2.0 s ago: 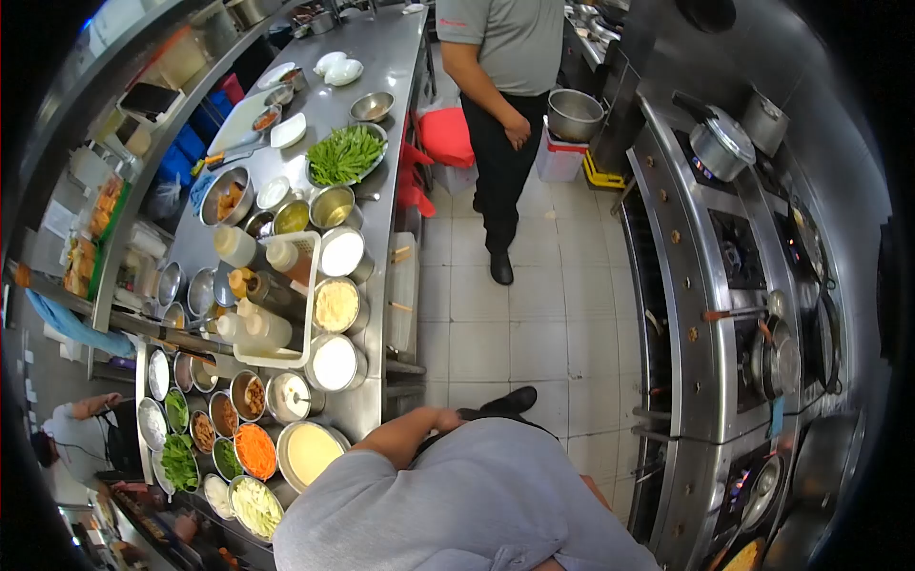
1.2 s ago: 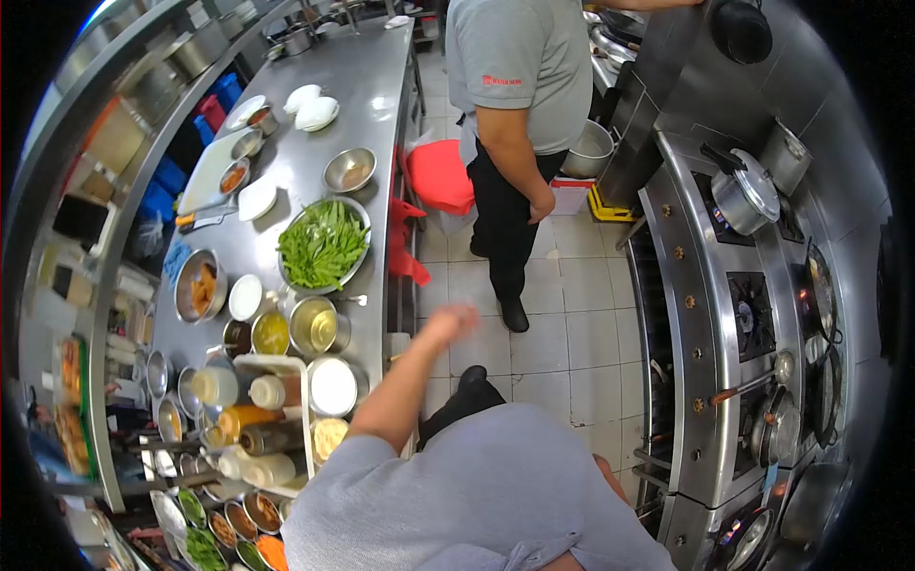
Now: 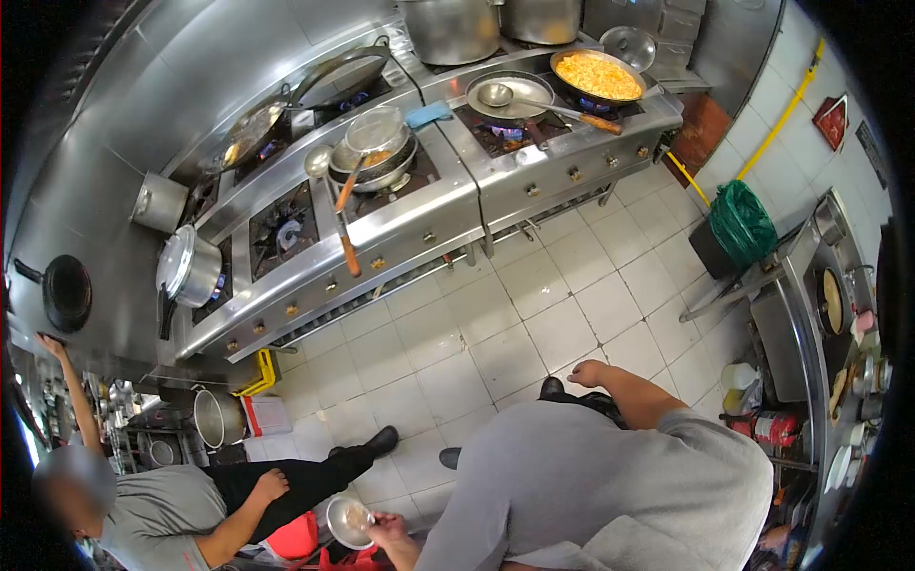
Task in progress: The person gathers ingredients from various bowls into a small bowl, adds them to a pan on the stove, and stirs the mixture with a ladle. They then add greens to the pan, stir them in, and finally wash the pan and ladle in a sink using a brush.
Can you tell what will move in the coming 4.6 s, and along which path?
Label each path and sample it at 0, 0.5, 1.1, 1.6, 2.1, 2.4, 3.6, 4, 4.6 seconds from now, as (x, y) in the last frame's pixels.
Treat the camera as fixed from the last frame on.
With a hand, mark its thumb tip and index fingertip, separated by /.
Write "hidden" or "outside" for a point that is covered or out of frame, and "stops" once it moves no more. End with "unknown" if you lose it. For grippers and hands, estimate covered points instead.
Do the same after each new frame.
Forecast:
small steel bowl: (350, 521) (414, 393) (418, 286) (476, 283) (457, 267) (468, 268) (472, 274) (475, 272) (470, 288)
left hand: (363, 514)/(370, 511) (437, 400)/(444, 399) (438, 297)/(443, 297) (492, 293)/(497, 294) (479, 273)/(484, 272) (490, 273)/(496, 274) (493, 278)/(500, 279) (496, 278)/(502, 278) (493, 291)/(499, 289)
right hand: (567, 377)/(574, 369) (565, 158)/(549, 174) (541, 126)/(531, 140) (571, 98)/(560, 106) (590, 118)/(583, 113) (593, 119)/(585, 116) (601, 122)/(593, 108) (595, 124)/(587, 109) (607, 120)/(596, 103)

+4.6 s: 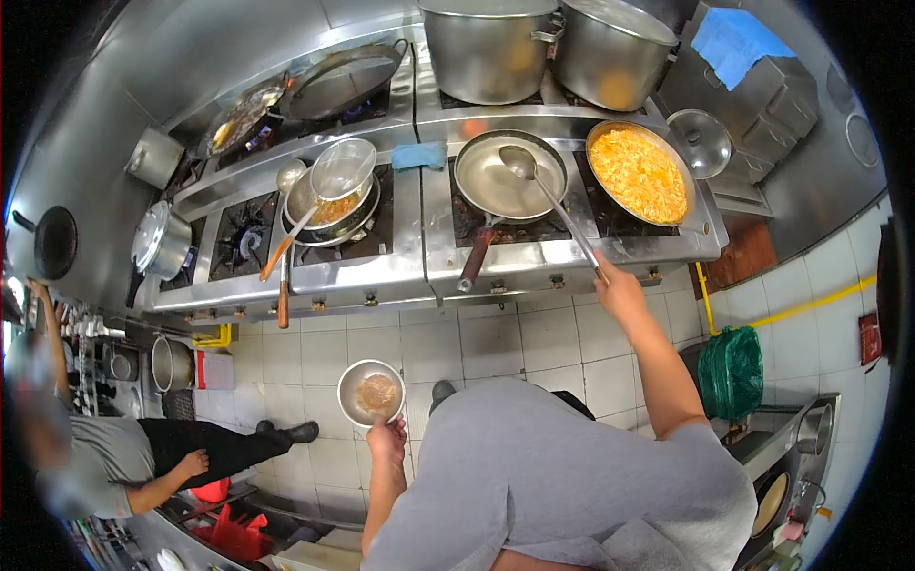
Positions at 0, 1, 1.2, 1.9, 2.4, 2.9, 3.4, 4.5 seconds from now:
small steel bowl: (370, 393) (359, 408) (349, 414) (335, 471) (326, 452) (329, 454) (329, 437) (378, 354)
long steel ladle with wooden handle: (559, 210) (493, 160) (411, 102) (348, 99) (366, 87) (369, 91) (415, 111) (594, 247)
left hand: (384, 411)/(393, 409) (373, 422)/(382, 419) (362, 428)/(370, 425) (351, 475)/(359, 472) (342, 459)/(350, 457) (343, 461)/(354, 458) (344, 446)/(355, 445) (386, 374)/(395, 375)
right hand: (600, 276)/(599, 244) (510, 220)/(512, 191) (433, 140)/(438, 116) (351, 111)/(355, 112) (370, 104)/(373, 102) (369, 112)/(374, 105) (432, 149)/(438, 133) (605, 300)/(607, 270)

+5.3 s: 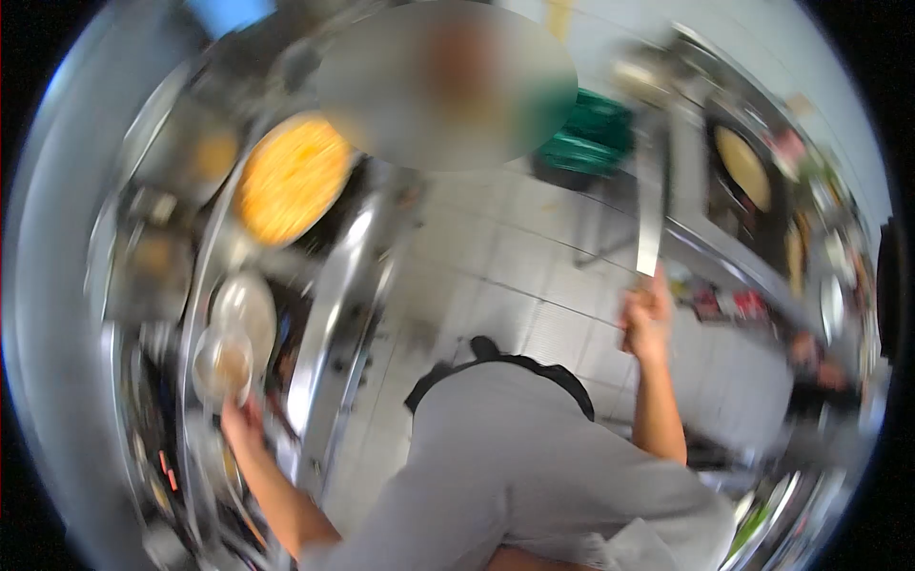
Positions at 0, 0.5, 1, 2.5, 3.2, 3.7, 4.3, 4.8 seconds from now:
small steel bowl: (223, 365) (216, 335) (216, 326) (731, 213) hidden hidden hidden hidden
long steel ladle with wooden handle: (650, 193) (713, 252) (726, 289) (783, 249) (411, 258) (270, 354) (276, 354) (267, 350)
left hand: (231, 387)/(240, 386) (215, 355)/(212, 358) (215, 351)/(201, 341) (655, 283)/(649, 272) (504, 475)/(509, 474) (462, 518)/(463, 514) (486, 462)/(490, 466) (285, 416)/(288, 421)
right hand: (629, 297)/(648, 262) (678, 320)/(702, 296) (680, 333)/(686, 322) (746, 302)/(747, 294) (507, 329)/(493, 306) (316, 348)/(296, 327) (313, 346)/(293, 327) (310, 339)/(293, 322)

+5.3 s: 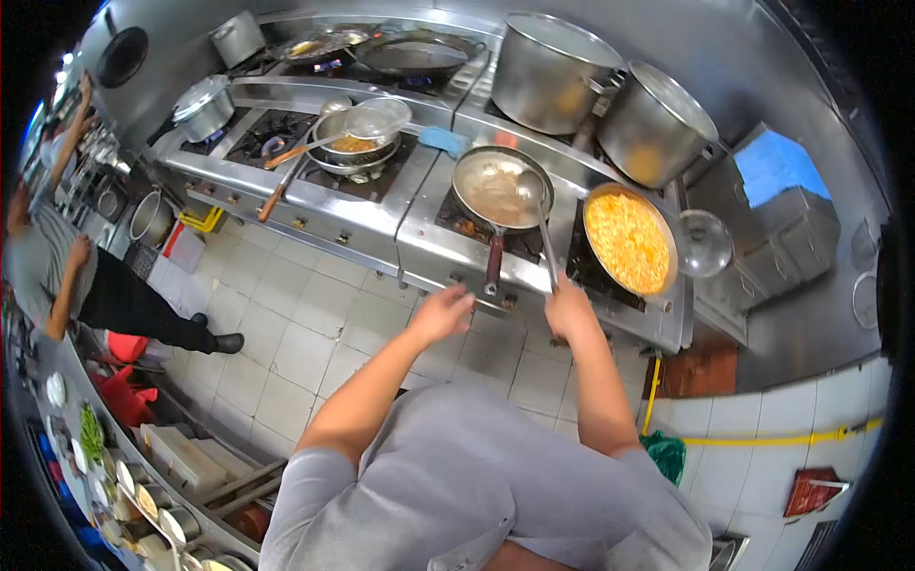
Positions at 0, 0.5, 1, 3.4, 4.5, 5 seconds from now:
long steel ladle with wooden handle: (546, 243) (536, 254) (521, 231) (542, 225) (551, 225) (551, 234)
left hand: (467, 295)/(464, 293) (348, 423)/(346, 427) (352, 446)/(352, 450) (372, 330)/(374, 333) (413, 371)/(406, 368) (344, 452)/(340, 446)

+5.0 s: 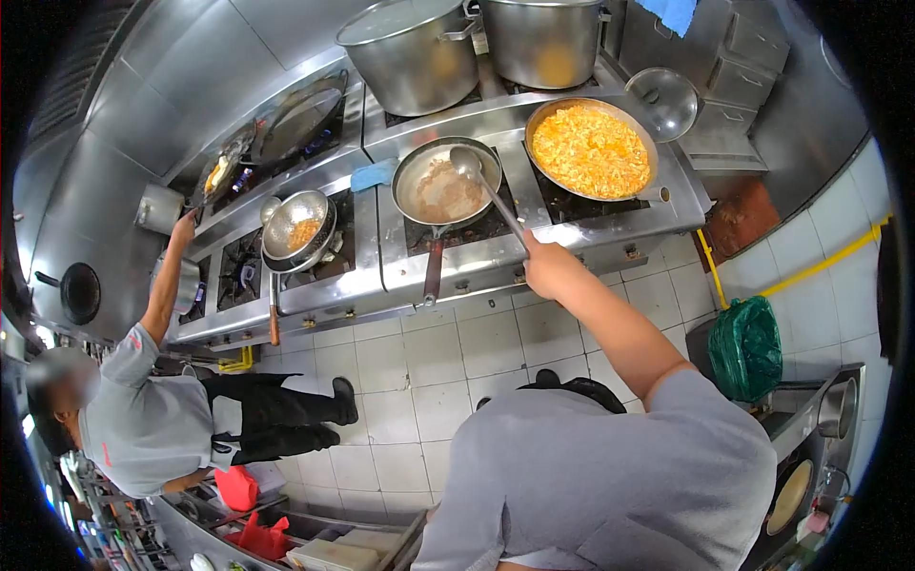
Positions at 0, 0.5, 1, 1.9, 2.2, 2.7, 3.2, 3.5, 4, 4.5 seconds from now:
long steel ladle with wooden handle: (500, 207) (489, 227) (476, 216) (484, 201) (483, 219) (463, 214) (475, 243) (484, 220) (483, 234) (475, 237)
left hand: (456, 486)/(451, 483) (425, 449)/(425, 448) (449, 477)/(442, 477) (445, 465)/(444, 465) (436, 461)/(438, 461) (446, 475)/(451, 477) (437, 470)/(440, 470) (439, 471)/(441, 471) (438, 466)/(440, 466) (444, 461)/(445, 462)
right hand: (528, 254)/(526, 224) (537, 261)/(531, 232) (515, 245)/(514, 222) (523, 241)/(519, 212) (514, 244)/(517, 224) (506, 223)/(496, 236) (486, 281)/(494, 284) (486, 261)/(491, 265) (491, 274)/(494, 277) (500, 264)/(502, 271)

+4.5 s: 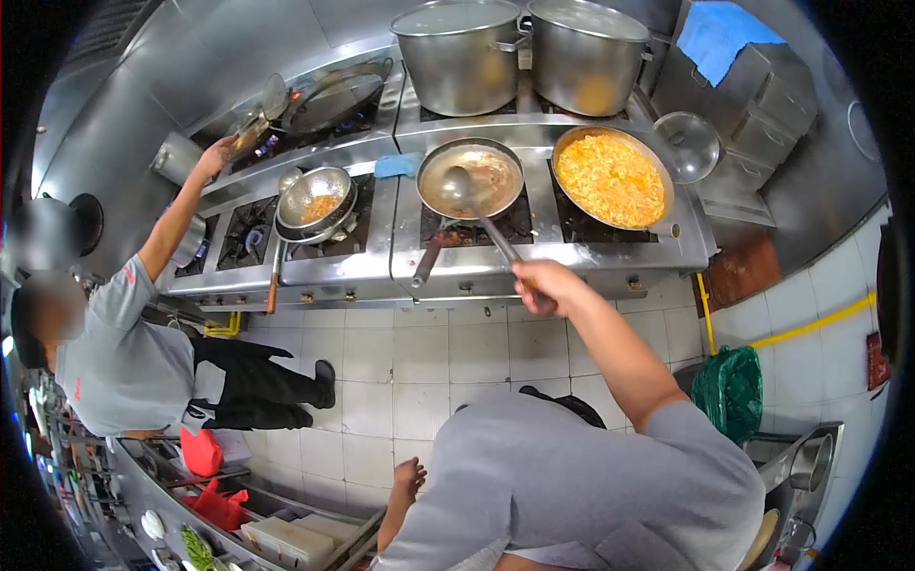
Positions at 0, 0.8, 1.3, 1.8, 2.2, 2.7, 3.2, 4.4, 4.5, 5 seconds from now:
long steel ladle with wooden handle: (496, 236) (510, 239) (530, 223) (535, 221) (504, 173) (513, 217) (507, 205) (520, 196) stops
left hand: (420, 456)/(420, 458) (471, 271)/(474, 283) (484, 268)/(480, 280) (467, 267)/(467, 280) (464, 262)/(468, 266) (461, 256)/(467, 260) (452, 453)/(444, 463) (351, 532)/(367, 535) (345, 525)/(361, 530) (211, 534)/(212, 529)
right hand: (516, 266)/(516, 273) (542, 287)/(540, 284) (550, 273)/(554, 256) (606, 238)/(584, 222) (569, 196)/(549, 179) (568, 261)/(561, 236) (540, 259)/(527, 228) (334, 485)/(331, 474) (312, 481)/(307, 468) (259, 472)/(253, 461)

